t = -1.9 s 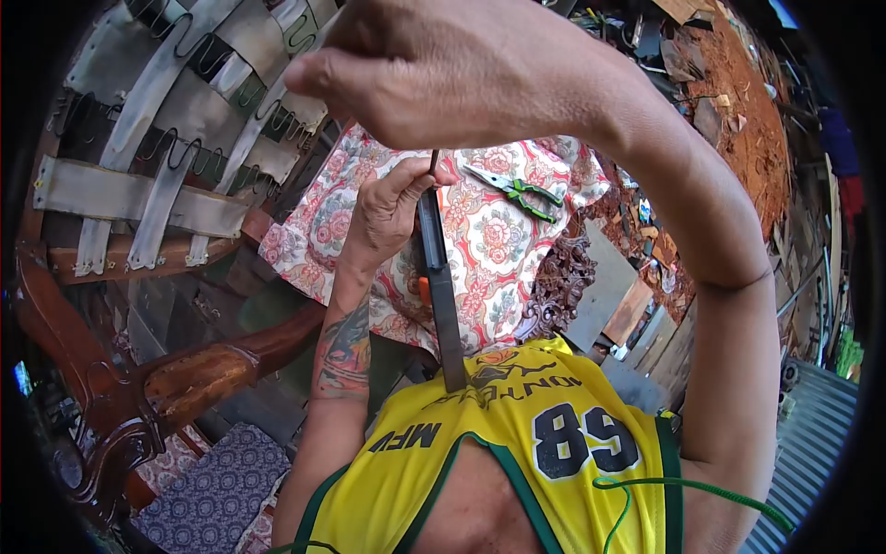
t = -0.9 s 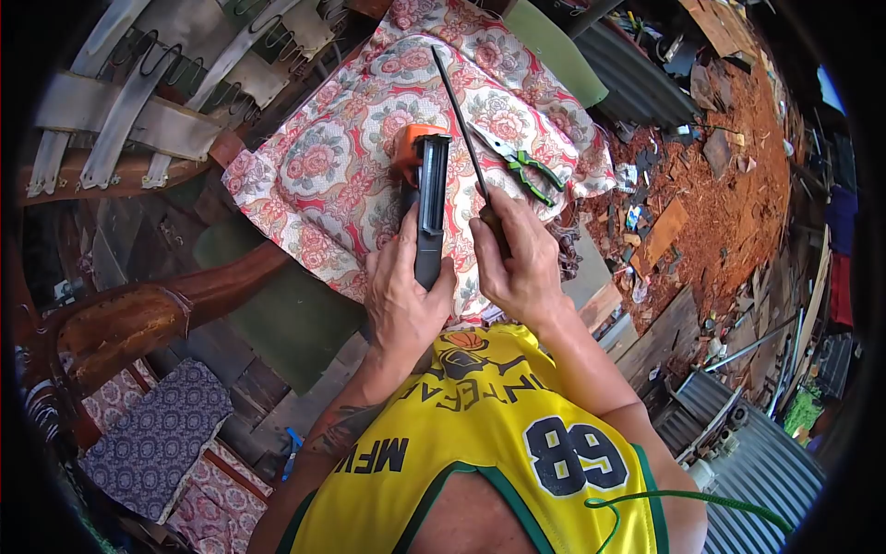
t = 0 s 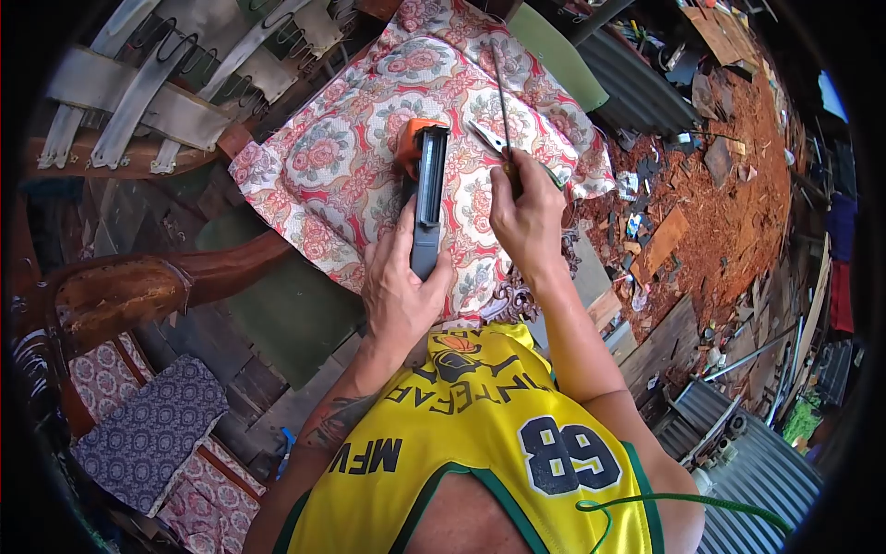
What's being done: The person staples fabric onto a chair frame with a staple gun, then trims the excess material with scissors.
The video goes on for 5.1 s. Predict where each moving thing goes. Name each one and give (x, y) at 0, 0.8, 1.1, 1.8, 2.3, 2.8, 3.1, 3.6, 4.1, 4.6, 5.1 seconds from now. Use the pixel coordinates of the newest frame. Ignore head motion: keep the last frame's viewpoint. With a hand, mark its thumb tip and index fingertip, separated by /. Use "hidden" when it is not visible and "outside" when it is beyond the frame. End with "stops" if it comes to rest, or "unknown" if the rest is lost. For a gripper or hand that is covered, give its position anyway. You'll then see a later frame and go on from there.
orange and black staple gun: (426, 186) (391, 187) (388, 186) (385, 189) (386, 189) (385, 193) (399, 187) (418, 156) (415, 173) (419, 175) (423, 175)
yellow-handled screwdriver: (507, 138) (473, 146) stops
green-handled long-nose pliers: (504, 150) (515, 155) (529, 149) (470, 172) (473, 162) (473, 163) (472, 154) (488, 111) (509, 140) (506, 137) (516, 144)
left hand: (444, 256)/(412, 198) (379, 252)/(361, 209) (374, 251)/(356, 206) (367, 255)/(351, 195) (368, 251)/(351, 191) (371, 258)/(358, 195) (390, 258)/(367, 198) (422, 221)/(401, 177) (414, 249)/(389, 203) (423, 249)/(396, 204) (428, 248)/(400, 201)
right hand: (502, 173)/(513, 150) (517, 175)/(533, 167) (516, 168)/(536, 173) (480, 187)/(468, 198) (481, 171)/(479, 190) (462, 190)/(489, 200) (479, 172)/(505, 167) (510, 104)/(521, 98) (510, 156)/(529, 131) (510, 156)/(520, 130) (456, 167)/(443, 131)

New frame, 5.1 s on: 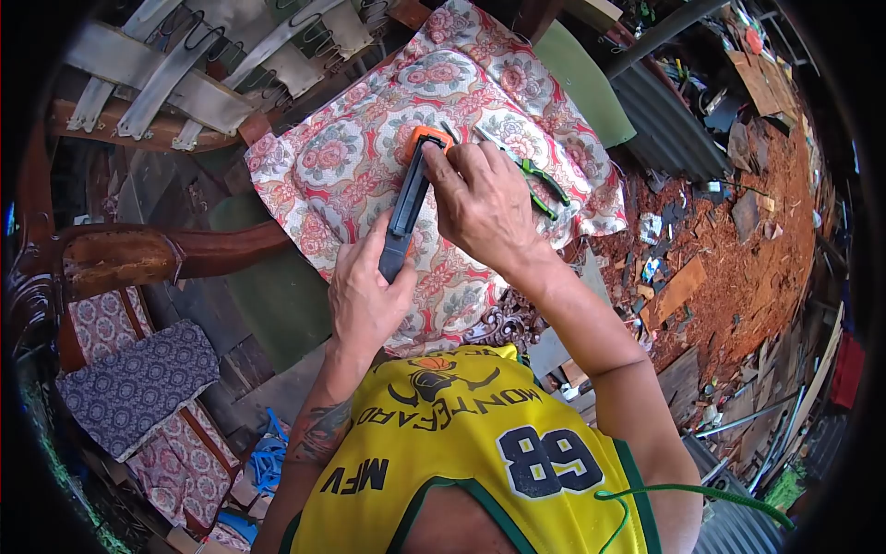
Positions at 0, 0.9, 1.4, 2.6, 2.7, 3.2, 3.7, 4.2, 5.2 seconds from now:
orange and black staple gun: (413, 191) (409, 192) (413, 186) (413, 174) (410, 174) (398, 178) (383, 184) (385, 191) (393, 189)
yellow-handled screwdriver: (450, 134) (450, 134) (450, 134) (488, 171) (502, 156) (590, 102) (360, 146) (277, 171) (491, 144)
left hand: (406, 264)/(386, 213) (406, 261)/(385, 215) (410, 260)/(386, 222) (396, 245)/(397, 198) (396, 240)/(394, 202) (387, 235)/(375, 217) (368, 239)/(362, 233) (381, 241)/(377, 235) (385, 244)/(376, 233)
right hand: (443, 188)/(430, 150) (433, 176)/(445, 175) (450, 153)/(437, 118) (493, 201)/(492, 200) (519, 190)/(519, 178) (647, 159)/(684, 111) (408, 161)/(419, 82) (301, 184)/(282, 142) (507, 129)/(516, 110)

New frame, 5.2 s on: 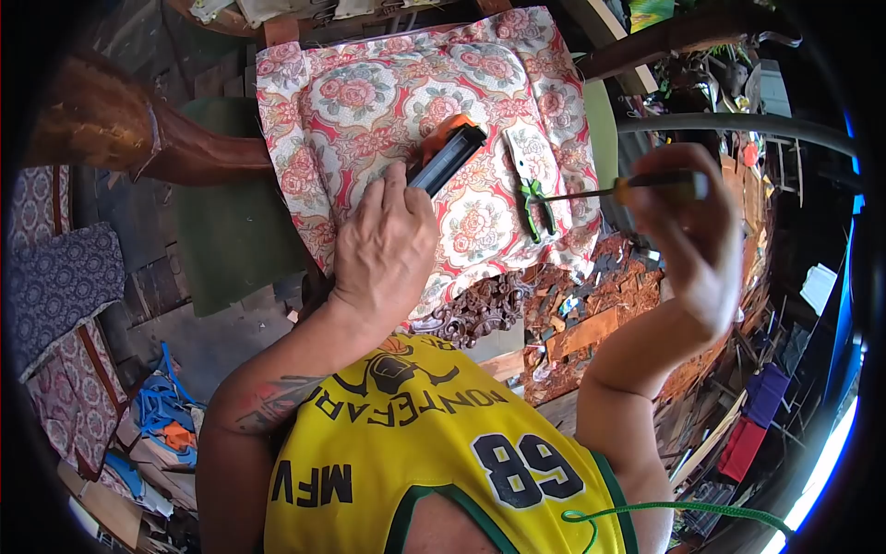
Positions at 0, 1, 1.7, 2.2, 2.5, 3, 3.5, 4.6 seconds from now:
orange and black staple gun: (440, 163) (441, 159) (446, 159) (441, 159) (428, 176) (419, 174) (435, 165) (423, 180)
yellow-handled screwdriver: (616, 191) (493, 142) stops
left hand: (407, 216)/(402, 201) (422, 202)/(404, 196) (434, 201)/(412, 203) (414, 217)/(415, 195) (386, 273)/(339, 203) (385, 244)/(361, 198) (415, 207)/(398, 167) (393, 158)/(397, 192)
right hand: (638, 190)/(640, 174) (472, 163)/(474, 126) (463, 173)/(480, 125) (439, 170)/(488, 123) (436, 170)/(485, 123) (449, 160)/(475, 120) (454, 140)/(475, 115) (460, 120)/(471, 120)

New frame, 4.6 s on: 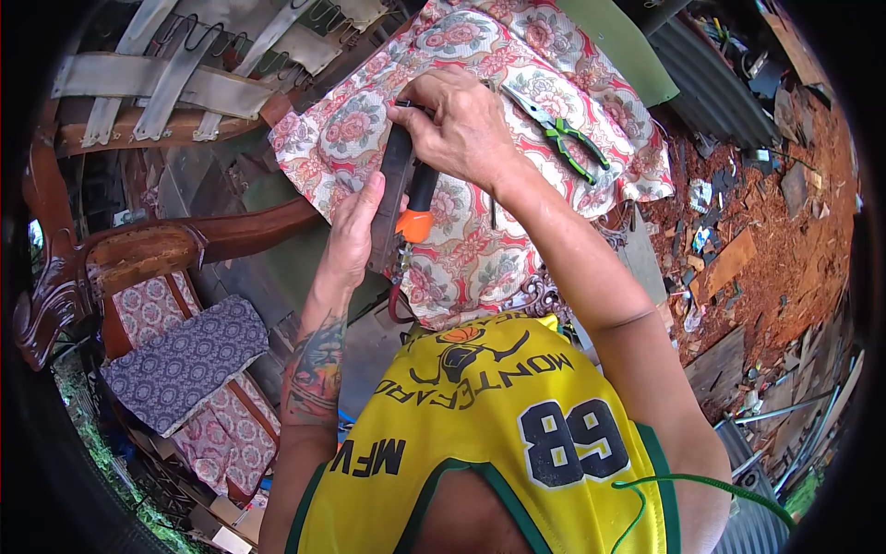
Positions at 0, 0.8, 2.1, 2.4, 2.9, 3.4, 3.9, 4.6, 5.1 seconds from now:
orange and black staple gun: (406, 177) (400, 171) hidden hidden outside outside (483, 53) (455, 60) (455, 60)
yellow-handled screwdriver: (493, 205) (493, 205) (493, 205) (493, 205) (502, 122) (425, 152) (382, 133) (377, 145) (443, 109)
green-handled long-nose pliers: (556, 132) (556, 132) (556, 132) (556, 132) (549, 124) (483, 179) (464, 168) (471, 184) (492, 160)
red air hose: (395, 307) (395, 307) (395, 307) (632, 265) (552, 249) stops
left hand: (370, 173)/(403, 195) (373, 193)/(357, 179) (528, 265)/(527, 264) (471, 321)/(480, 308) (538, 167)/(563, 134) (453, 173)/(481, 146) (442, 160)/(444, 123) (409, 156)/(431, 133) (343, 64)/(343, 55)
right hand: (398, 114)/(413, 105) (423, 187)/(422, 193) unknown

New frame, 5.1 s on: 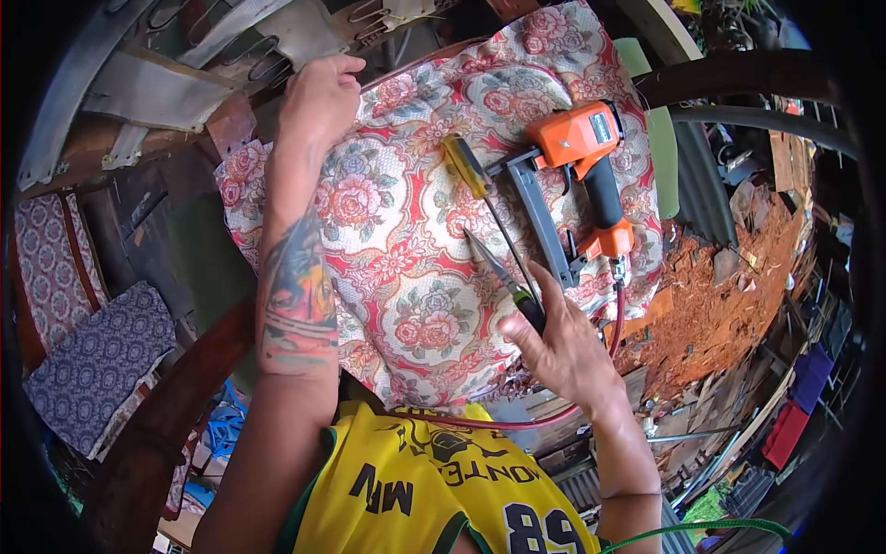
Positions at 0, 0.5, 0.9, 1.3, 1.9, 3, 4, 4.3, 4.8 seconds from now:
green-handled long-nose pliers: (515, 288) (593, 351) (610, 138) (484, 96) (485, 97) (487, 98) (476, 122) (483, 114) (449, 145)
left hand: (353, 77)/(354, 59) (491, 254)/(485, 169) (448, 151)/(454, 129) (411, 81)/(402, 67) (408, 71)/(403, 64) (417, 73)/(406, 62) (411, 70)/(403, 63) (409, 68)/(404, 63) (417, 71)/(405, 63)
right hand: (501, 322)/(538, 266) (592, 383)/(605, 348) (584, 174)/(603, 168) (525, 125)/(525, 97) (517, 124)/(515, 93) (504, 111)/(524, 106) (457, 135)/(466, 163) (467, 144)/(492, 161) (424, 162)/(429, 187)

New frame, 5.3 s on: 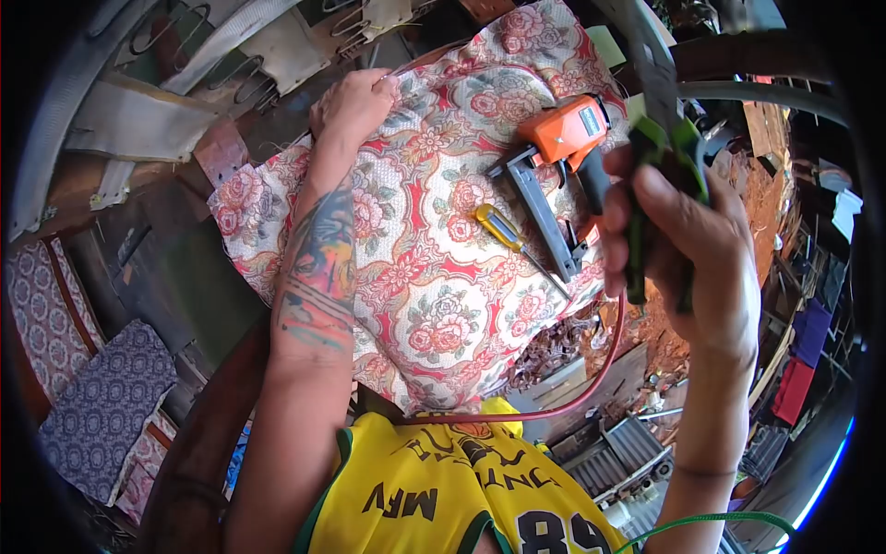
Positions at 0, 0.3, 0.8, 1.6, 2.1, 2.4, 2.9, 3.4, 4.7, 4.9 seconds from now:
green-handled long-nose pliers: (664, 138) (596, 307) (537, 68) (460, 65) (449, 23) (483, 59) (481, 57) (480, 59) (461, 52) (443, 59)
left hand: (402, 77)/(391, 75) (410, 99)/(417, 88) (399, 91)/(401, 79) (395, 89)/(402, 77) (395, 86)/(391, 59) (397, 90)/(395, 63) (396, 91)/(393, 63) (396, 89)/(395, 63) (395, 83)/(409, 44) (417, 65)/(438, 30)
right hand: (645, 161)/(607, 160) (586, 340)/(573, 323) (580, 65)/(553, 42) (500, 48)/(478, 50) (482, 18)/(475, 12) (512, 59)/(499, 51) (510, 62)/(494, 47) (493, 64)/(500, 50) (475, 68)/(502, 56) (455, 69)/(473, 51)

